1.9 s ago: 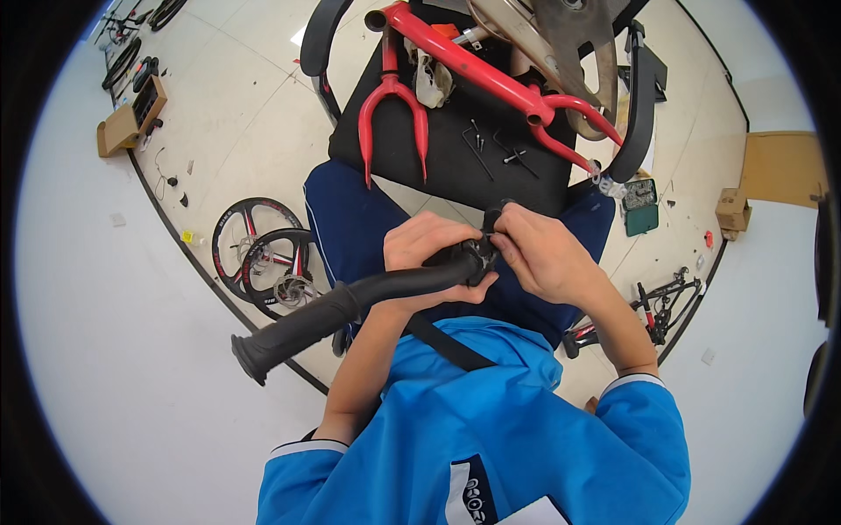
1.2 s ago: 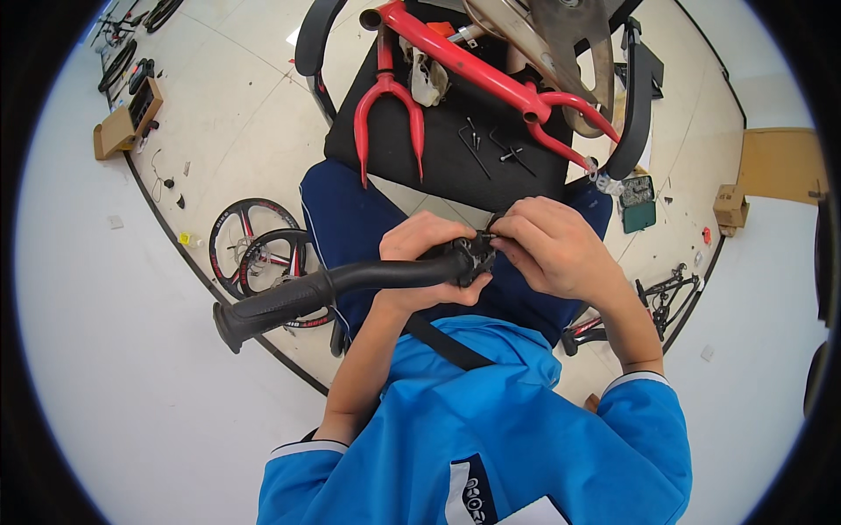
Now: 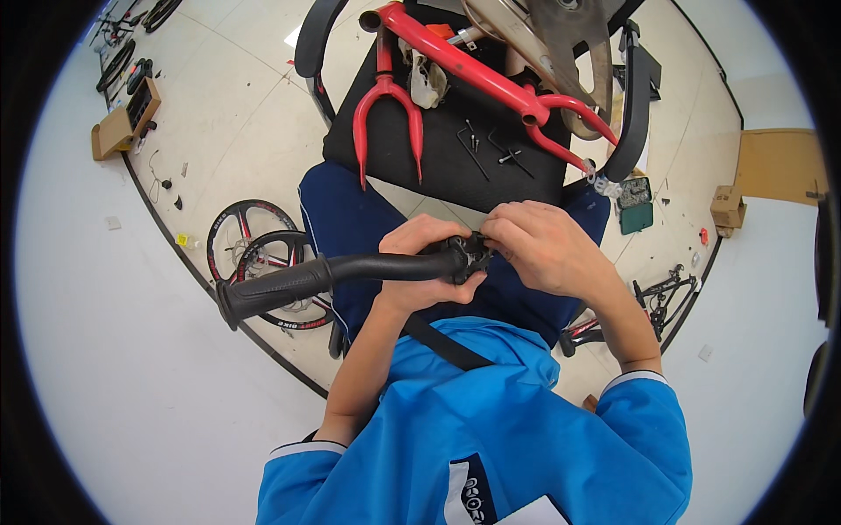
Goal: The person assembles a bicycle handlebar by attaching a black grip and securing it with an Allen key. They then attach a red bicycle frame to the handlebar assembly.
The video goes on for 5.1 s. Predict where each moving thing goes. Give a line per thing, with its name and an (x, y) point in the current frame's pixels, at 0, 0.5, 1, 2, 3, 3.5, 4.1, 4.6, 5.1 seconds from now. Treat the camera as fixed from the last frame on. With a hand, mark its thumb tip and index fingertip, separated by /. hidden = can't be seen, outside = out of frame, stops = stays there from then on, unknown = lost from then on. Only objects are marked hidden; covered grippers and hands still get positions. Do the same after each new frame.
black handlebar with grips and stem clamp: (464, 257) (462, 258) (428, 250) (456, 263) (471, 258) (470, 254) (470, 253) (466, 253) (428, 255)
small metal bolt: (482, 238) (473, 237) (450, 231) (484, 256) hidden hidden hidden hidden hidden
small metal bolt: (474, 142) (474, 142) (475, 142) (474, 245) (494, 241) (493, 238) (489, 236) (481, 234) (462, 206)
small metal bolt: (469, 125) (469, 125) (469, 125) (469, 125) (469, 125) (469, 125) (469, 125) (469, 125) (486, 134)
left hand: (478, 275)/(463, 235) (476, 269)/(461, 234) (447, 285)/(426, 223) (459, 308)/(456, 239) (495, 279)/(478, 232) (493, 277)/(475, 229) (494, 278)/(477, 230) (487, 275)/(469, 233) (447, 281)/(426, 240)
right hand: (497, 250)/(497, 236) (482, 234)/(499, 234) (479, 148)/(477, 139) (487, 246)/(489, 230) (502, 245)/(507, 233) (497, 246)/(502, 230) (495, 243)/(498, 226) (485, 243)/(484, 228) (484, 153)/(474, 141)

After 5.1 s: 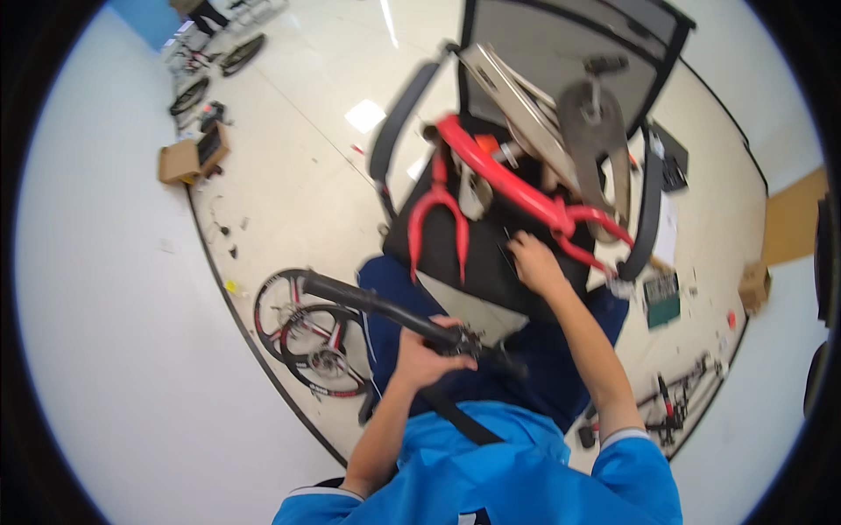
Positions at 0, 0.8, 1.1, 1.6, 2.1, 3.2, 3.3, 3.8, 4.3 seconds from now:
black handlebar with grips and stem clamp: (460, 343) (472, 291) (482, 297) (492, 291) (493, 276) (454, 318) (444, 332) (437, 309) (445, 298)
small metal bolt: (489, 304) (469, 270) (478, 276) (486, 265) hidden hidden hidden hidden hidden
small metal bolt: (521, 253) (542, 268) (511, 305) (514, 298) (504, 279) hidden hidden hidden hidden
small metal bolt: hidden hidden hidden hidden hidden hidden hidden (528, 244) (482, 327)
left hand: (474, 366)/(460, 330) (484, 307)/(468, 274) (493, 314)/(472, 272) (498, 313)/(479, 274) (504, 306)/(491, 276) (463, 337)/(438, 313) (455, 346)/(427, 324) (464, 317)/(444, 295) (480, 292)/(449, 286)
right hand: (518, 257)/(510, 247) (556, 276)/(555, 260) (525, 312)/(526, 299) (528, 301)/(521, 288) (517, 284)/(522, 279) (511, 229)/(511, 214) (515, 243)/(509, 227) (527, 247)/(528, 238) (492, 335)/(492, 320)

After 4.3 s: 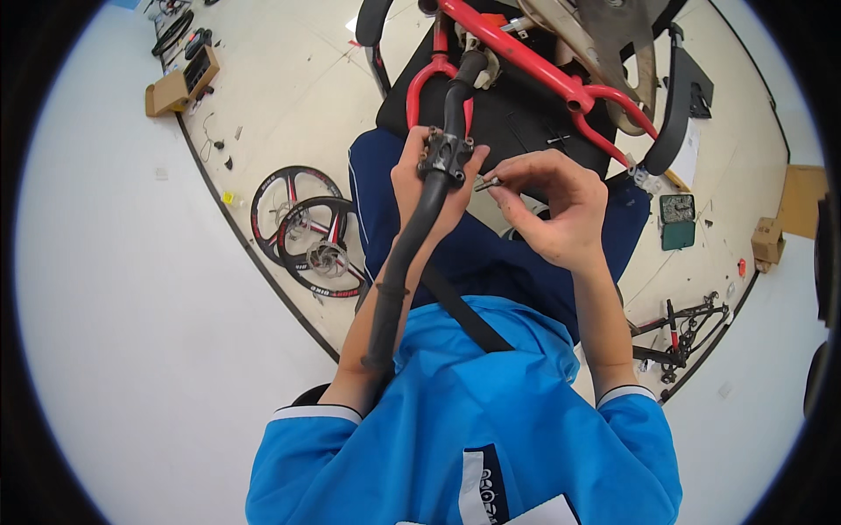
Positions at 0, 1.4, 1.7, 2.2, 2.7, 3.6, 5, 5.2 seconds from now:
black handlebar with grips and stem clamp: (444, 157) (489, 250) (499, 245) (495, 230) (497, 232) (423, 236) (494, 340) (500, 336)
black Allen key: (518, 130) (518, 130) (518, 130) (518, 130) (518, 130) hidden (563, 346) (565, 345)
small metal bolt: (488, 184) (490, 294) (497, 282) (506, 266) (506, 266) hidden hidden hidden
left hand: (485, 152)/(449, 143) (512, 269)/(492, 250) (517, 266)/(500, 244) (499, 245)/(490, 225) (503, 250)/(495, 229) (465, 264)/(445, 236) (494, 381)/(526, 319) (496, 378)/(526, 313)
right hand: (501, 196)/(501, 174) (491, 312)/(515, 303) (495, 293)/(522, 290) (507, 281)/(516, 272) (507, 283)/(516, 276) (539, 148)/(544, 140) (505, 379)/(503, 368) (512, 372)/(512, 366)

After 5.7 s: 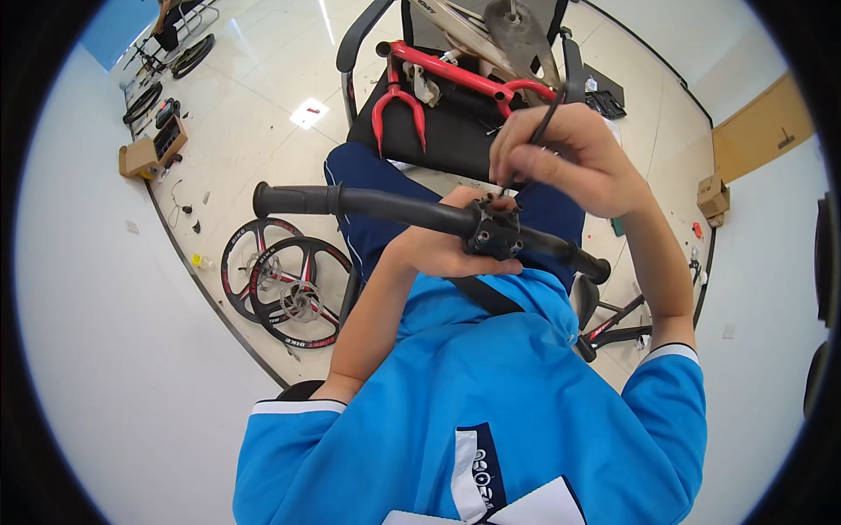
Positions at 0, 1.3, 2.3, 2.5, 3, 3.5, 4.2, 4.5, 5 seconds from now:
black handlebar with grips and stem clamp: (493, 230) (486, 220) (510, 211) (510, 217) (506, 236) (507, 198) (505, 194) stops
black Allen key: (536, 138) (508, 163) (536, 185) (537, 192) (549, 162) (544, 154) (521, 174) (519, 178) (524, 185)
left hand: (506, 277)/(509, 207) (517, 261)/(497, 220) (531, 232)/(512, 208) (526, 243)/(510, 216) (528, 282)/(519, 232) (514, 221)/(497, 199) (500, 208)/(489, 184) (497, 208)/(486, 184) (493, 202)/(483, 181)
right hand: (519, 162)/(519, 170) (526, 176)/(544, 186) (541, 203)/(556, 226) (543, 207)/(556, 229) (568, 170)/(568, 190) (546, 175)/(537, 188) (530, 177)/(539, 207) (530, 181)/(540, 214) (536, 179)/(552, 216)

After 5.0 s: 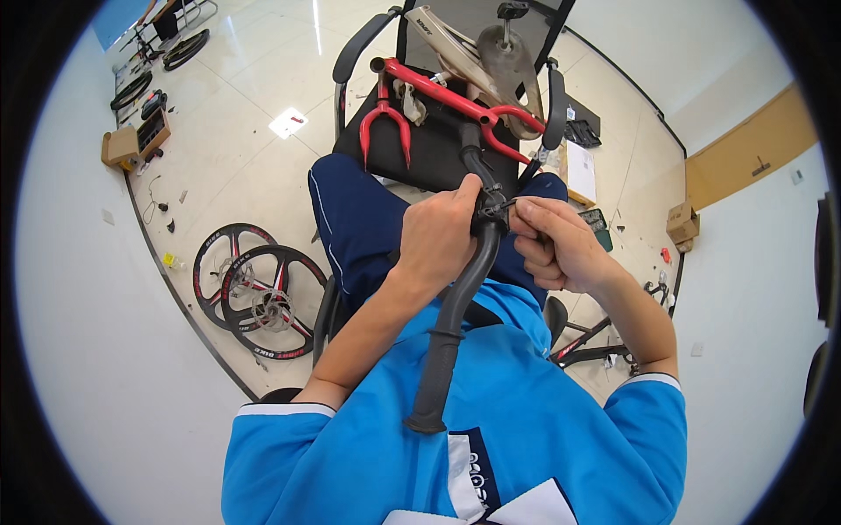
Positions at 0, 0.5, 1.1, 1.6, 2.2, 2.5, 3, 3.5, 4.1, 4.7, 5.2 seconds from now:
black handlebar with grips and stem clamp: (490, 210) (503, 241) (507, 256) (507, 254) (503, 255) (506, 253) (505, 255) (501, 248) (502, 251) (507, 245) (508, 245)
black Allen key: (513, 203) (515, 217) (512, 228) (597, 197) (556, 194) (568, 197) (576, 202) (560, 195) (563, 188) (559, 206) (564, 186)
left hand: (477, 220)/(470, 199) (501, 257)/(504, 224) (524, 282)/(528, 238) (525, 280)/(513, 246) (522, 281)/(511, 248) (520, 280)/(515, 248) (522, 282)/(523, 245) (517, 278)/(520, 239) (518, 281)/(523, 239) (526, 271)/(533, 231) (525, 273)/(523, 243)
right hand: (523, 199)/(536, 234) (522, 225)/(525, 232) (517, 244)/(518, 238) (597, 188)/(568, 199) (578, 175)/(549, 183) (539, 205)/(539, 209) (526, 221)/(533, 203) (515, 214)/(516, 194) (513, 213)/(541, 156) (533, 220)/(537, 207) (526, 198)/(528, 167)

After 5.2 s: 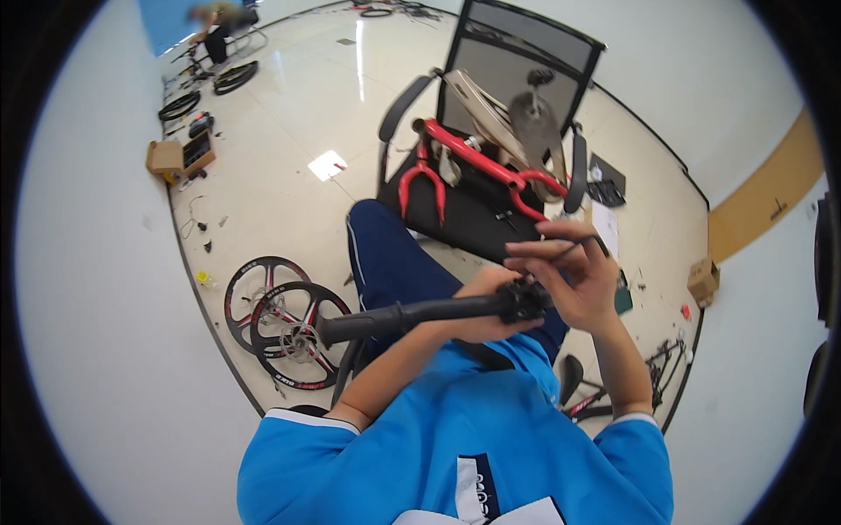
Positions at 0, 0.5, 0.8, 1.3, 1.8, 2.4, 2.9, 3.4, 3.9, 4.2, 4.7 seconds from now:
black Allen key: (568, 251) (571, 256) (566, 259) (555, 253) (545, 249) (535, 242) (556, 258) (564, 262) (554, 248) (547, 245) (546, 245)
left hand: (535, 326)/(535, 299) (529, 321)/(529, 293) (532, 323)/(531, 300) (530, 323)/(525, 298) (528, 320)/(520, 300) (530, 329)/(523, 308) (525, 323)/(521, 298) (526, 320)/(521, 297) (524, 323)/(515, 306) (528, 324)/(522, 303) (523, 318)/(511, 301)
right hand: (535, 261)/(538, 235) (543, 264)/(535, 228) (526, 271)/(540, 257) (536, 263)/(522, 241) (527, 265)/(528, 240) (525, 267)/(537, 229) (531, 272)/(538, 251) (528, 271)/(523, 246) (525, 271)/(532, 247) (516, 265)/(522, 228) (526, 258)/(523, 239)

